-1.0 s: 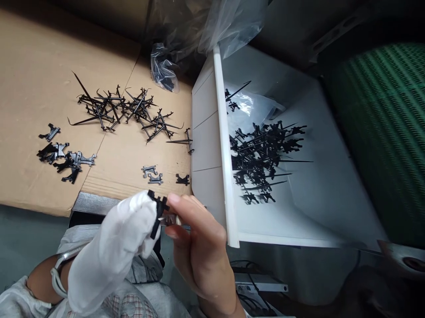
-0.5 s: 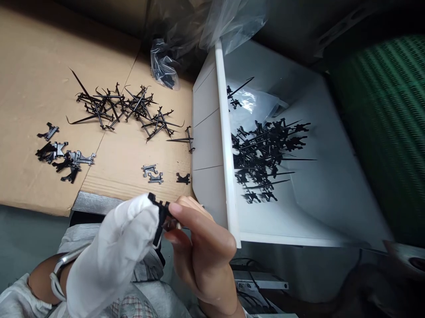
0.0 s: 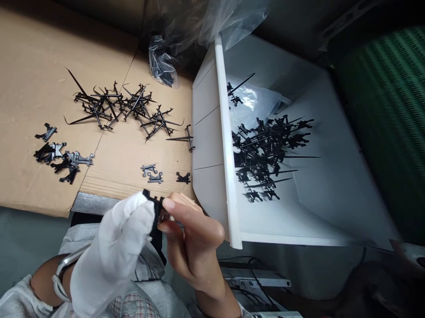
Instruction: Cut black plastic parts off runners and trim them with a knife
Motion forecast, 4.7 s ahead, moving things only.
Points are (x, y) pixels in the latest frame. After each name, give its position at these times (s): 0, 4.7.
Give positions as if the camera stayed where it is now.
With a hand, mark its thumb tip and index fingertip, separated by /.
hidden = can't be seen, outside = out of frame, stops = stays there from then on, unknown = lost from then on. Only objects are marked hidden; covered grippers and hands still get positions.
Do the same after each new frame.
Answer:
metal utility knife: (166, 216) (190, 239)
black H-shaped plastic part: (156, 210) (165, 226)
left hand: (145, 211)/(158, 209) (161, 222)/(161, 217)
right hand: (156, 215)/(149, 195) (177, 238)/(184, 227)

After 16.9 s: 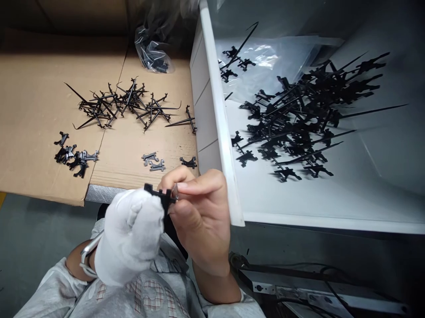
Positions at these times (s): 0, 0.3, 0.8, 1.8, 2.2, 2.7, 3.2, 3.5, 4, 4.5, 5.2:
metal utility knife: (175, 193) (166, 184) (159, 214) (174, 225) (172, 224) (175, 215) (161, 212) (157, 210) (148, 222) (145, 217) (148, 218)
black H-shaped plastic part: (163, 199) (162, 191) (111, 160) hidden hidden hidden hidden hidden hidden hidden hidden
black H-shaped plastic part: (150, 158) (150, 158) (150, 158) (150, 158) (150, 157) (139, 162) (153, 206) (147, 209) (140, 224) (133, 219) (134, 222)
left hand: (149, 195)/(147, 226) (149, 188)/(140, 218) (106, 165)/(102, 183) (52, 148)/(62, 147) (142, 161)/(139, 149) (141, 164)/(147, 165) (155, 190)/(156, 203) (151, 182)/(152, 196) (153, 189)/(145, 214) (140, 182)/(137, 216) (145, 182)/(135, 217)
right hand: (165, 201)/(179, 203) (161, 189)/(172, 186) (163, 188)/(168, 182) (179, 198)/(171, 183) (175, 196)/(174, 189) (175, 196)/(178, 201) (158, 221)/(159, 212) (159, 219)/(150, 208) (147, 230)/(140, 198) (143, 225)/(136, 189) (151, 223)/(127, 199)

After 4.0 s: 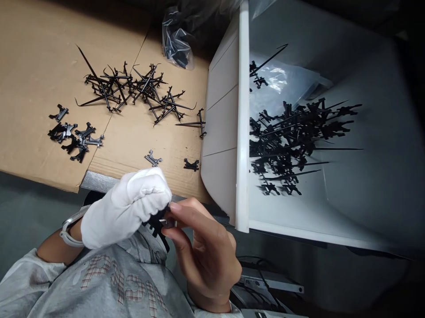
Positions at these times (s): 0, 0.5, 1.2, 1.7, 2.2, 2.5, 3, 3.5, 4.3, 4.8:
metal utility knife: (167, 223) (166, 218) (168, 219) (169, 223) (169, 224) (169, 224) (168, 229) (169, 232) (170, 232) (193, 221)
black H-shaped plastic part: (157, 223) (155, 220) (158, 225) (157, 227) (158, 226) (158, 228) (156, 232) (156, 235) (156, 236) (151, 223)
left hand: (173, 189)/(161, 214) (172, 183)/(151, 214) (178, 184)/(151, 216) (165, 186)/(150, 217) (170, 189)/(147, 217) (172, 189)/(147, 217) (161, 192)/(147, 222) (172, 191)/(146, 223) (177, 198)/(146, 227) (162, 190)/(143, 219)
right hand: (156, 228)/(172, 201) (154, 223)/(169, 191) (161, 221)/(161, 201) (155, 228)/(161, 205) (158, 225)/(165, 204) (158, 223)/(162, 210) (150, 236)/(162, 213) (150, 234)/(164, 216) (149, 236)/(166, 220) (178, 227)/(176, 206)

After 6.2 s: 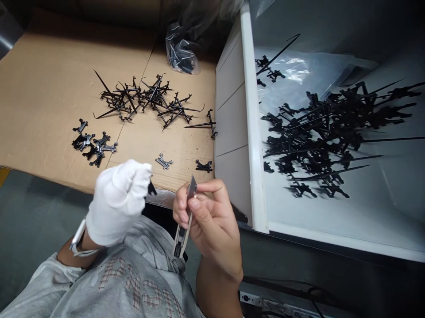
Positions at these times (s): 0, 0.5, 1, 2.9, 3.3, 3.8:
metal utility knife: (185, 219) (194, 218) (199, 219) hidden (185, 202) (180, 180)
black H-shaped plastic part: (151, 185) (147, 165) (145, 152) hidden hidden hidden
black H-shaped plastic part: (164, 162) (164, 162) (164, 162) (163, 164) (174, 182) (166, 179)
left hand: (139, 163)/(139, 180) (86, 131)/(82, 124) (112, 141)/(117, 141) (153, 163)/(155, 162) (182, 197)/(167, 191) (156, 176)/(152, 205)
right hand: (189, 193)/(195, 192) (192, 191)/(197, 192) (194, 197)/(200, 200) unknown

